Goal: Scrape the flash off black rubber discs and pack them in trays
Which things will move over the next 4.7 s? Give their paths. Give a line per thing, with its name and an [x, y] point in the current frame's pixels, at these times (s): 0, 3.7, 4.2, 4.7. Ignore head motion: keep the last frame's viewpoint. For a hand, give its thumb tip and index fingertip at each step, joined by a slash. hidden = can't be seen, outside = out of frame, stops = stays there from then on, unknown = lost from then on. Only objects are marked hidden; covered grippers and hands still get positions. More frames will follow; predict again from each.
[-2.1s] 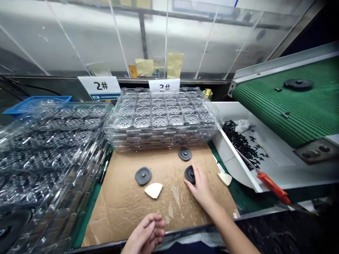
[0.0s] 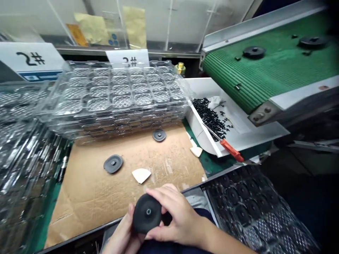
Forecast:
black rubber disc: [147, 214] hidden hidden [118, 203]

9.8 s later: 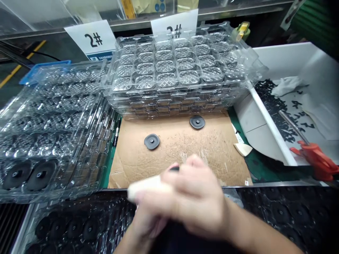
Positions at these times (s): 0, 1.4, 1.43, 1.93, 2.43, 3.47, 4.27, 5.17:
black rubber disc: [174, 170] [168, 190] [168, 190] [169, 192] [169, 197] [158, 175] [162, 174] [159, 185]
white wedge-shaped pad: [146, 188] [159, 187] [153, 179] [199, 161] [155, 179] [192, 169] [145, 192] [193, 162]
right hand: [171, 190]/[149, 186] [182, 186]/[161, 184] [183, 176]/[162, 175] [201, 172]/[193, 159] [185, 205]/[161, 189] [196, 173]/[187, 164] [168, 210]/[147, 192] [197, 168]/[191, 158]

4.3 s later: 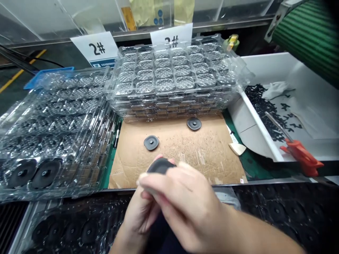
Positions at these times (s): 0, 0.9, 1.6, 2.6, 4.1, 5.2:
black rubber disc: [160, 169] [156, 178] [161, 185] [167, 200] [46, 173] [46, 173]
black rubber disc: [151, 143] [151, 143] [151, 143] [151, 143] [147, 143] [149, 173]
white wedge-shaped pad: [146, 181] [190, 159] [187, 160] stops
left hand: [160, 185]/[163, 161] [138, 177]/[161, 160] [171, 200]/[138, 164] [180, 222]/[157, 163] [86, 236]/[96, 221] [142, 177]/[146, 161]
right hand: [166, 195]/[148, 180] [194, 166]/[188, 157] [180, 186]/[175, 176] [184, 206]/[181, 200] [151, 151]/[144, 131] [188, 166]/[187, 153]

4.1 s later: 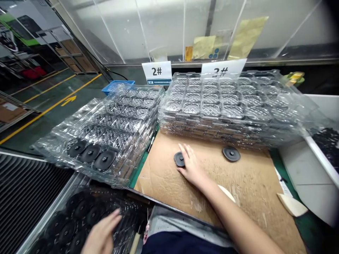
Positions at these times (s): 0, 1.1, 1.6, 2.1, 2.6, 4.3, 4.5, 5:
black rubber disc: [180, 159] [186, 192] [198, 198] [209, 202] [225, 197] [226, 224] [231, 224] [219, 214]
white wedge-shaped pad: [227, 193] [221, 193] [229, 187] [223, 202] [237, 207] hidden [236, 193] [237, 199]
left hand: [112, 228]/[123, 217] [178, 195]/[180, 178] [181, 194]/[186, 177] [190, 197]/[196, 182] [206, 216]/[206, 192] [211, 222]/[220, 210] [216, 226]/[220, 206] unknown
right hand: [181, 168]/[180, 146] [220, 200]/[220, 185] [230, 189]/[225, 179] [222, 205]/[214, 193] [228, 227]/[210, 199] [221, 209]/[210, 202] [234, 209]/[220, 195] [227, 217]/[205, 208]

